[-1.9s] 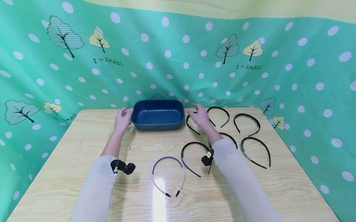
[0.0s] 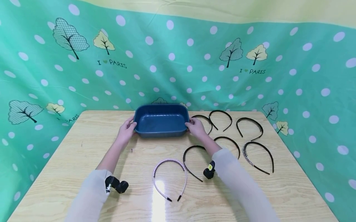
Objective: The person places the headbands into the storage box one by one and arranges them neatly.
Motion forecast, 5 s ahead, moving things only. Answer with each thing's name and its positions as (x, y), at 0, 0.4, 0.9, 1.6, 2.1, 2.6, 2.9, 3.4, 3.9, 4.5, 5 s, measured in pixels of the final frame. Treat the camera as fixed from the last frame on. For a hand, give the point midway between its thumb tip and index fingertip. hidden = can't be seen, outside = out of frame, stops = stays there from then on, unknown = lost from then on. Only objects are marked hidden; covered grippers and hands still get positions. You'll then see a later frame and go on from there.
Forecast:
dark blue storage box: (161, 120) (163, 123) (164, 127) (165, 130) stops
left hand: (131, 119) (131, 122) (133, 127) (133, 130) stops
right hand: (184, 121) (186, 124) (189, 129) (189, 131) (191, 132) (198, 130) (203, 130) (216, 130) (231, 133) (243, 137) (251, 140)

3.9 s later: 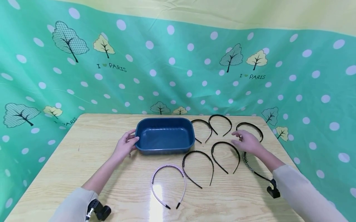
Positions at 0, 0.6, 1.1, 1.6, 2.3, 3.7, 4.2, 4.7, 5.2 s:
black headband with silver decoration: (246, 160) (246, 160) (246, 160) (246, 160) (246, 160) (259, 153) (258, 153) (259, 151) (259, 149)
right hand: (231, 138) (243, 142) (251, 145) (256, 149) (258, 149) (257, 150) (257, 150) (259, 149) (262, 147)

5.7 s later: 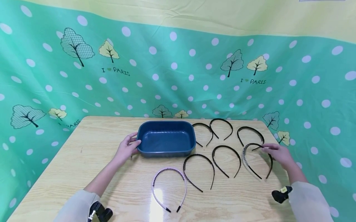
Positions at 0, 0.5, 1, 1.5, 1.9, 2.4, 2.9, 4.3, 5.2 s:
black headband with silver decoration: (254, 144) (250, 140) (246, 138) (242, 135) (238, 131) (233, 126) (229, 123) (215, 117) (207, 115)
right hand: (261, 147) (258, 143) (255, 142) (251, 139) (248, 136) (244, 132) (239, 128) (224, 122) (215, 120)

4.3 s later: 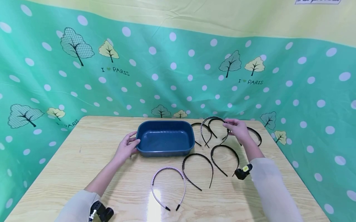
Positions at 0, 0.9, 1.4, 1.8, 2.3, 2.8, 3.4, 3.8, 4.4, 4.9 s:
black headband with silver decoration: (214, 117) (205, 115) (200, 114) (196, 114) (192, 114) (186, 114) (180, 115) (176, 115) (171, 116) (167, 120)
right hand: (223, 122) (214, 120) (209, 119) (204, 119) (200, 119) (195, 119) (188, 120) (185, 120) (179, 121) (174, 124)

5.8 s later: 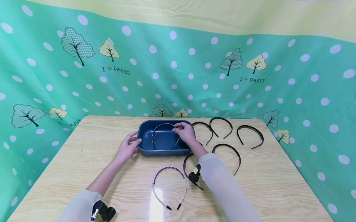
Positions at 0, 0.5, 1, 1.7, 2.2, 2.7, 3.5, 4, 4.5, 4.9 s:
right hand: (171, 128) (171, 129) (171, 130) (171, 131) (170, 132) (170, 131) (172, 125) (182, 117) (203, 114) (225, 116)

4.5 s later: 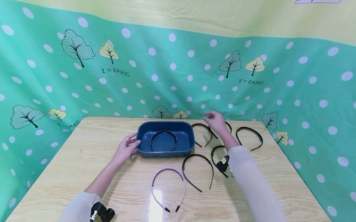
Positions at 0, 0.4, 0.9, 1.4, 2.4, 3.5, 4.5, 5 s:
right hand: (203, 116) (224, 118) (245, 123) (252, 135) (255, 149) (252, 152) (249, 145) (251, 145)

